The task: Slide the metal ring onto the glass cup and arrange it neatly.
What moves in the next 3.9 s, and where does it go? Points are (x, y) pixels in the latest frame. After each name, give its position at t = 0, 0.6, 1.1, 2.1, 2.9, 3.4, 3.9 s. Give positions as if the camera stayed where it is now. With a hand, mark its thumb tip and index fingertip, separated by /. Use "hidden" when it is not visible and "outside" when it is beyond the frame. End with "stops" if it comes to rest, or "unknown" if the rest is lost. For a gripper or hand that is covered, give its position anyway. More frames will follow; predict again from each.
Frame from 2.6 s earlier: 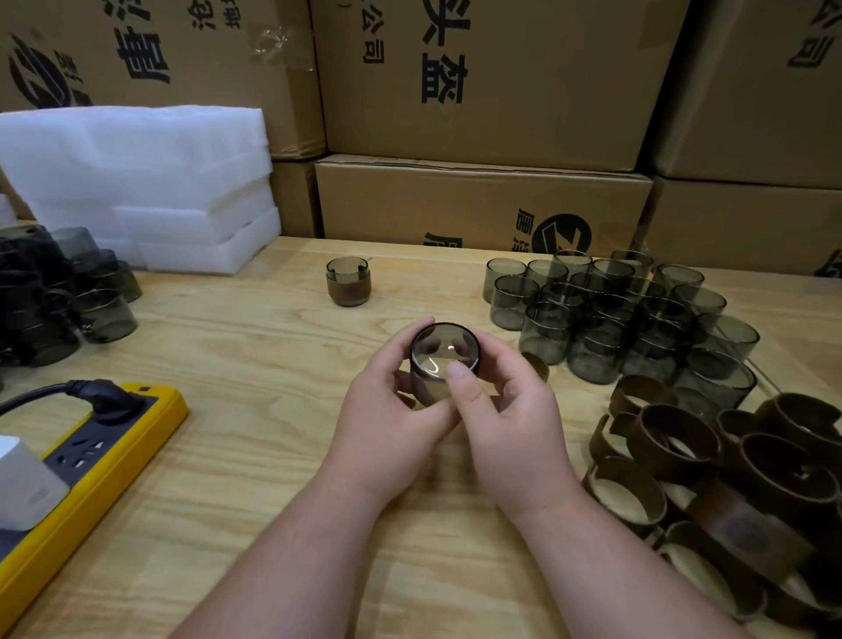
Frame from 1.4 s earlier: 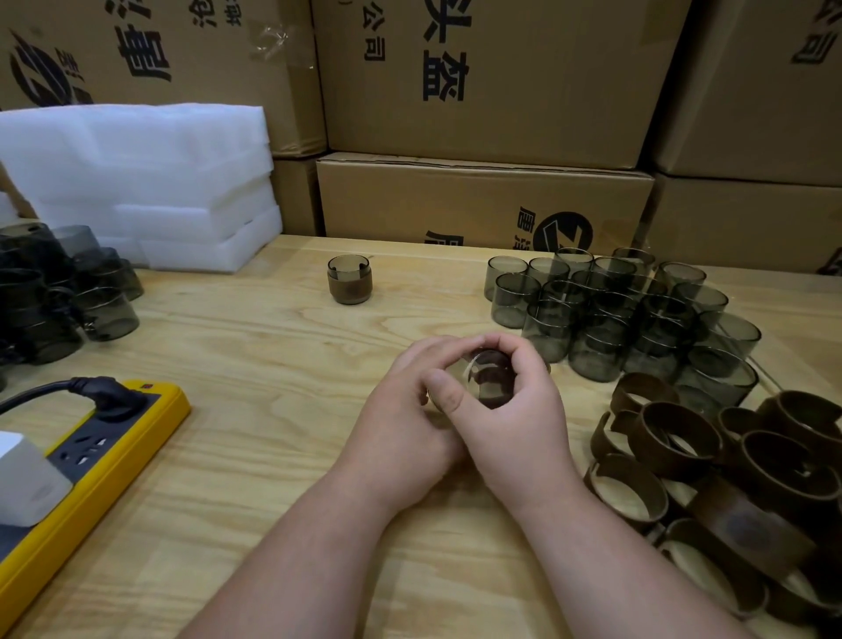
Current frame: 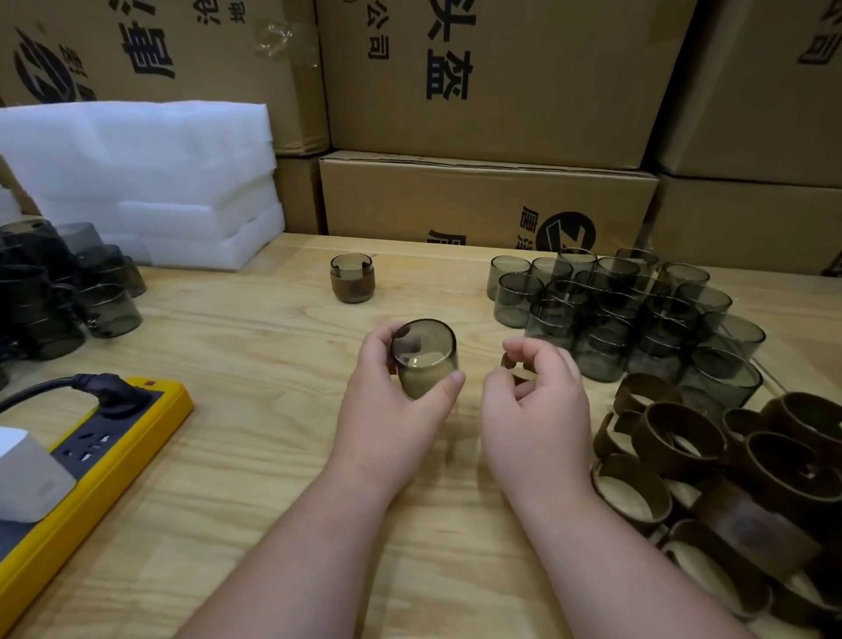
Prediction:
smoky glass cup: (425, 357) (450, 386) (447, 388) (442, 394) stops
brown split metal ring: (517, 369) (511, 376) (510, 352) (460, 355) (449, 340) (444, 356) (448, 354)
left hand: (463, 380)/(413, 328) (484, 407)/(442, 325) (445, 401)/(435, 319) (450, 368)/(439, 320) (458, 354)/(430, 313) (438, 367)/(427, 333) (447, 366)/(437, 328)
right hand: (500, 368)/(501, 343) (498, 380)/(501, 351) (496, 364)/(505, 341) (463, 376)/(466, 331) (453, 367)/(473, 322) (447, 378)/(463, 345) (455, 380)/(469, 342)

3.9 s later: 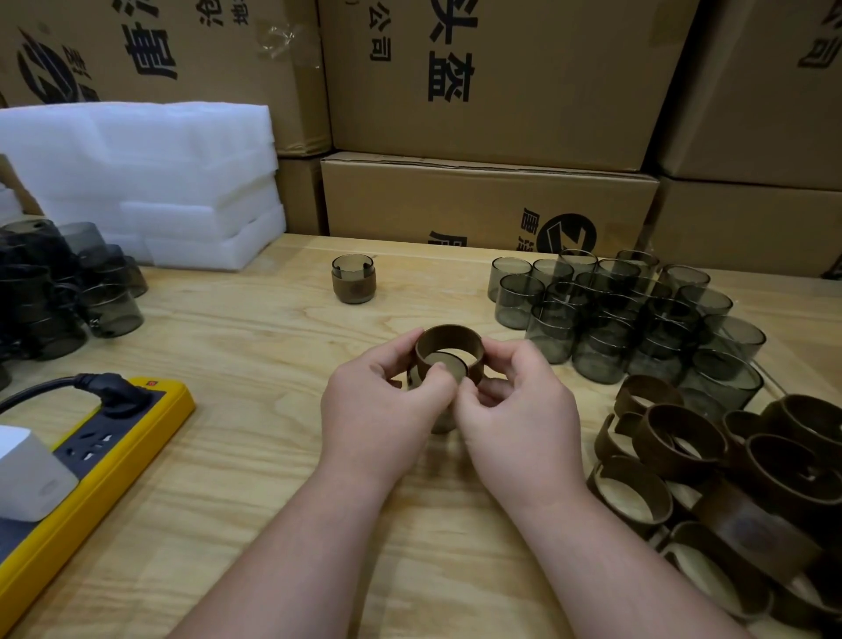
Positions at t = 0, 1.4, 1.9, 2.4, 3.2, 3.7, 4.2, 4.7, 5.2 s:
smoky glass cup: (442, 393) (459, 396) (460, 395) (462, 394) (458, 393) (459, 390) (460, 388) (463, 366) (460, 373)
brown split metal ring: (450, 356) (461, 364) (463, 362) (465, 361) (460, 367) (460, 375) (460, 372) (463, 361) (460, 383)
left hand: (449, 367)/(439, 329) (450, 377)/(438, 336) (446, 374)/(432, 335) (442, 372)/(437, 334) (417, 361)/(441, 332) (419, 366)/(437, 345) (437, 366)/(431, 344) (448, 390)/(444, 335) (440, 389)/(443, 327)
right hand: (457, 381)/(471, 344) (484, 388)/(482, 349) (484, 387)/(484, 350) (478, 377)/(494, 348) (500, 370)/(480, 340) (507, 377)/(466, 372) (491, 370)/(478, 359) (464, 386)/(484, 333) (467, 391)/(463, 353)

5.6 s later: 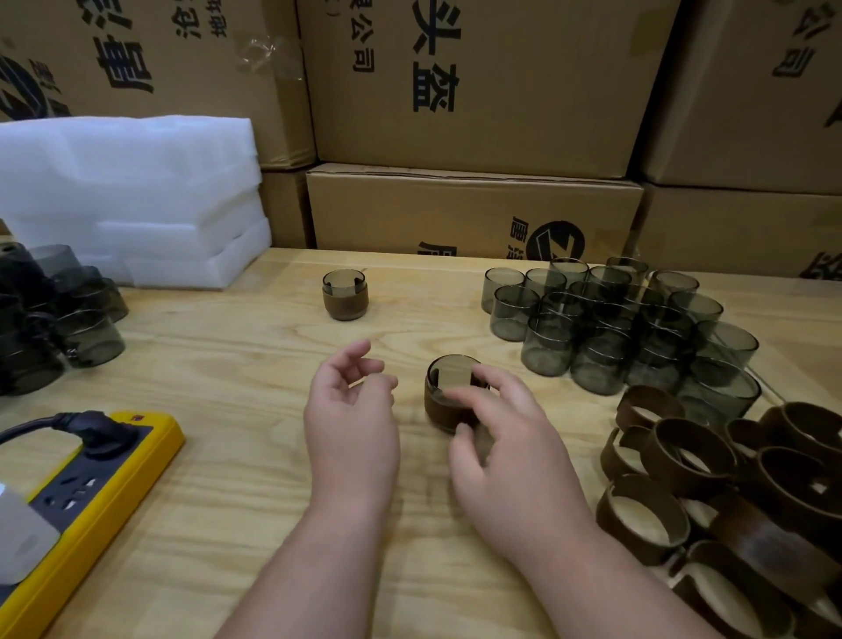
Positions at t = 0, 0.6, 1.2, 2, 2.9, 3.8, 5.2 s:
smoky glass cup: (455, 391) (401, 300) (389, 297) stops
brown split metal ring: (453, 403) (399, 309) (390, 305) stops
smoky glass cup: (549, 344) (549, 344) (549, 344) (492, 387) (477, 404) (469, 390) (499, 404)
left hand: (376, 378)/(370, 345) (369, 370)/(369, 346) (379, 369)/(380, 352) (475, 425)/(443, 339) (486, 456)/(483, 387) (471, 439)/(469, 366) (509, 457)/(494, 376)
right hand: (463, 428)/(440, 387) (395, 340)/(390, 283) (441, 348)/(460, 319) (473, 408)/(474, 360) (522, 399)/(495, 407) (463, 419)/(481, 373) (449, 427)/(502, 361)

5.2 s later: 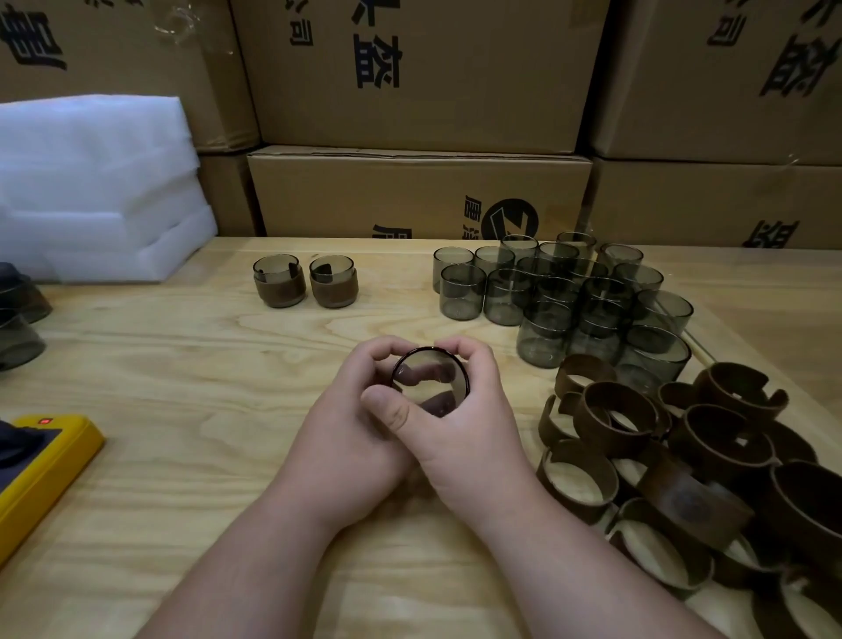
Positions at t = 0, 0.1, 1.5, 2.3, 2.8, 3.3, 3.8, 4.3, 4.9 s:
smoky glass cup: (429, 382) (428, 384) (404, 381) (385, 381) (389, 383) (394, 382) (400, 382) (419, 390) (420, 393)
left hand: (439, 434)/(421, 353) (431, 434)/(423, 354) (439, 417)/(406, 344) (440, 416)/(399, 362) (437, 422)/(411, 369) (441, 431)/(404, 349) (439, 425)/(407, 344) (416, 431)/(440, 364) (444, 447)/(446, 364)
right hand: (365, 407)/(430, 338) (364, 407)/(419, 335) (388, 388)/(416, 330) (350, 420)/(400, 355) (361, 419)/(403, 337) (372, 417)/(400, 343) (386, 403)/(402, 335) (379, 396)/(424, 358) (464, 358)/(437, 364)

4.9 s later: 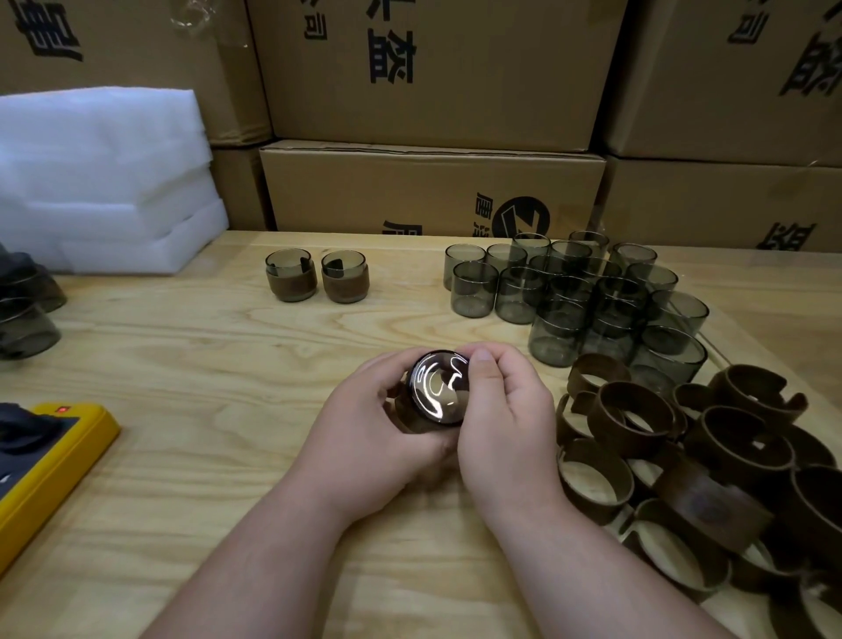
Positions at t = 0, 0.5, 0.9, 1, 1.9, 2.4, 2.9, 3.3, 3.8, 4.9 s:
smoky glass cup: (434, 389) (414, 369) (444, 393) (444, 397) (436, 408) stops
brown split metal ring: (633, 419) (633, 419) (633, 419) (633, 419) (633, 419) (631, 420) (624, 420) (571, 326) (422, 353) (420, 339)
left hand: (459, 443)/(461, 361) (450, 414)/(441, 355) (444, 442)/(473, 367) (452, 446)/(466, 360) (470, 428)/(438, 351) (373, 350)/(401, 325) (355, 333)/(401, 324) (383, 349)/(406, 326) (418, 367)/(408, 323) (415, 375)/(397, 305)
right hand: (478, 354)/(452, 360) (399, 388)/(423, 336) (410, 368)/(456, 363) (445, 345)/(458, 366) (549, 357)/(579, 368) (576, 422)/(607, 422) (556, 412)/(603, 415) (549, 333)/(562, 342) (444, 382)/(440, 372) (437, 342)/(442, 298)

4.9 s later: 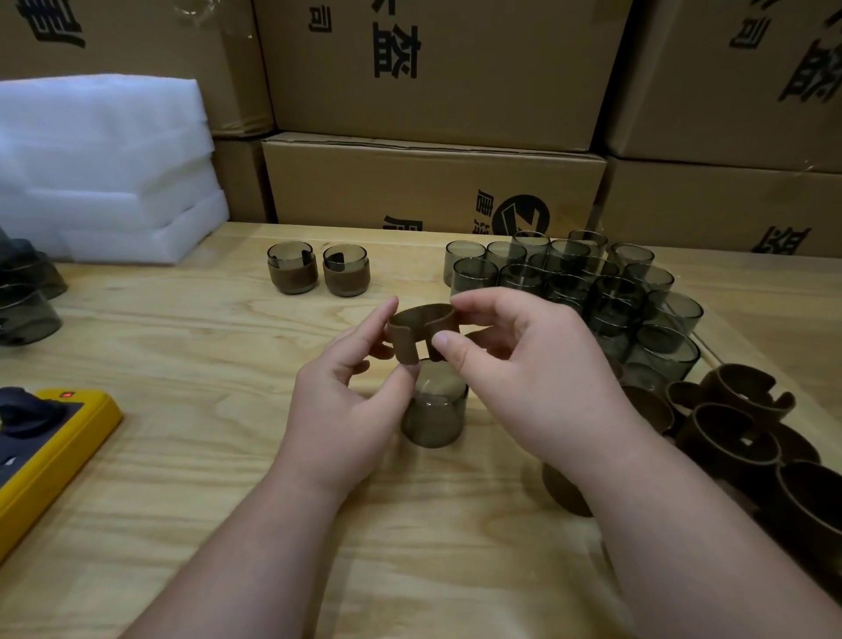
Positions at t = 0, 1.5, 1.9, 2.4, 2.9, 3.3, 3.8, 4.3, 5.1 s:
brown split metal ring: (422, 332) (417, 321) (418, 328) (420, 339) (421, 348) (431, 355) (439, 365) (440, 365) (424, 371)
left hand: (416, 368)/(400, 299) (412, 349)/(397, 313) (422, 350)/(407, 318) (425, 361)/(409, 317) (423, 365)/(408, 334) (421, 381)/(420, 343) (424, 384)/(431, 359) (401, 353)/(415, 344) (379, 370)/(399, 331)
right hand: (439, 335)/(444, 292) (425, 344)/(433, 283) (424, 362)/(436, 290) (431, 365)/(434, 302) (430, 376)/(429, 320) (446, 385)/(433, 321) (457, 385)/(448, 327) (479, 342)/(464, 340) (463, 354)/(445, 349)

